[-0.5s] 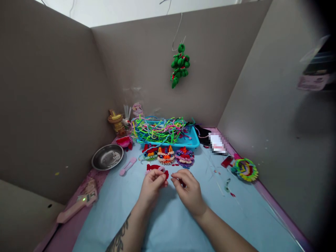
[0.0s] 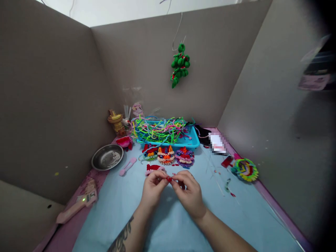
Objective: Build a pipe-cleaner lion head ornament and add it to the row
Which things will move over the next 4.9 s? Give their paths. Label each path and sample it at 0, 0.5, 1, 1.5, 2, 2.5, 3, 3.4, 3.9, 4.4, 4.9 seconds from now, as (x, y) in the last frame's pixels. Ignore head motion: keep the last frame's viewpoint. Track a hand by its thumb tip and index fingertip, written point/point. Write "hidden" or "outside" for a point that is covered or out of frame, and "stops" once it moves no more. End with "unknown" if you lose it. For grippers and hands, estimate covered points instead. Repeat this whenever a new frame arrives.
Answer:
right hand: (174, 180)/(172, 181) (176, 187)/(172, 187) (175, 187)/(170, 186) (174, 177)/(172, 180) (174, 177)/(172, 181) (172, 177)/(172, 181) (172, 179)/(173, 183) (172, 179)/(174, 183) (171, 181)/(173, 184) (169, 178)/(169, 179) (170, 177)/(171, 180)

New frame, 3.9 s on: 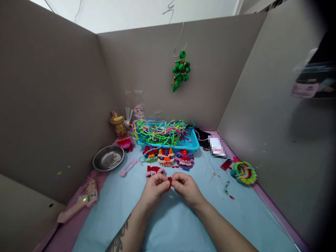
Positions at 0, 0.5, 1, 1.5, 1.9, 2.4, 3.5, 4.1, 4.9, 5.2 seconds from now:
small red pipe-cleaner ear piece: (170, 181) (168, 176) (169, 179) (170, 180) (169, 179) (169, 178) (173, 186) (173, 187) (171, 179) (171, 179)
left hand: (170, 182)/(167, 183) (168, 178)/(164, 179) (168, 177)/(167, 182) (169, 178)/(167, 183) (168, 177)/(168, 181) (168, 179)/(168, 180) (167, 190)/(171, 187) (166, 191)/(171, 186) (167, 182)/(169, 182) (168, 183)/(169, 182)

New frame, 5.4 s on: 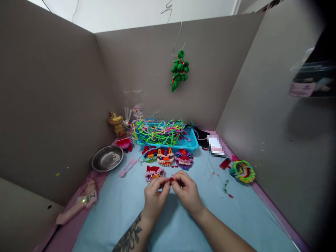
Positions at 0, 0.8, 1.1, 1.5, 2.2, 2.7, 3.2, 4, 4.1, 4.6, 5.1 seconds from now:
right hand: (173, 181)/(173, 185) (177, 181)/(174, 182) (177, 180)/(175, 182) (177, 180)/(175, 183) (178, 180)/(174, 182) (177, 180)/(174, 182) (172, 178)/(171, 177) (177, 184)/(171, 183) stops

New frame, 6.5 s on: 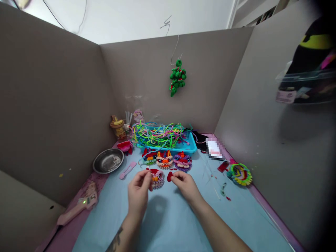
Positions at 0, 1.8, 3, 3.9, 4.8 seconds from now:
pink hot glue gun: (80, 206) hidden (170, 210) (167, 210) (166, 209)

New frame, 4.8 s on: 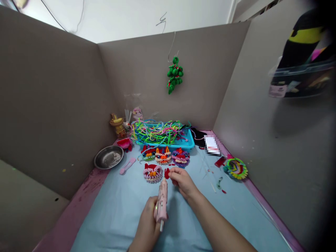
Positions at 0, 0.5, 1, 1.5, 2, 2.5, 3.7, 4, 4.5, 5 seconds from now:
small red pipe-cleaner ear piece: (167, 173) (169, 169) (166, 172) (165, 177) (163, 179) stops
pink hot glue gun: (162, 201) (132, 194) (109, 197) (81, 201) stops
left hand: (162, 213)/(162, 203) (125, 207)/(127, 194) unknown
right hand: (169, 174)/(170, 176) (171, 170)/(173, 173) (168, 172)/(168, 174) (166, 176)/(167, 179) (166, 179)/(166, 182) stops

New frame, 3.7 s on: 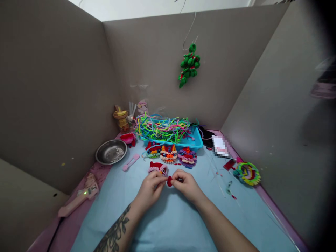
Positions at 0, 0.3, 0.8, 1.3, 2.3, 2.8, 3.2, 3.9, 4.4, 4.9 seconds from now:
small red pipe-cleaner ear piece: (170, 181) (169, 182) (169, 183) (169, 182) (163, 161) (163, 162) (163, 163) (164, 167) (166, 169) (167, 172)
pink and red pipe-cleaner lion head: (159, 169) (159, 169) (159, 169) (159, 169) (159, 172) (160, 173) (159, 173) (161, 174) (161, 176) (162, 178)
left hand: (164, 182)/(170, 180) (164, 182)/(170, 181) (163, 183)/(171, 181) (163, 184)/(171, 181) (159, 177)/(149, 158) (162, 183)/(150, 158) (161, 181)/(149, 158) (161, 180)/(152, 159) (160, 176)/(157, 169) (160, 176)/(159, 176)
right hand: (172, 181)/(172, 185) (172, 181)/(172, 185) (172, 181)/(172, 186) (172, 181)/(172, 185) (165, 161)/(165, 162) (164, 163)/(165, 163) (164, 166)/(166, 166) (166, 170)/(168, 170) (166, 173)/(168, 174) (168, 175)/(169, 177)

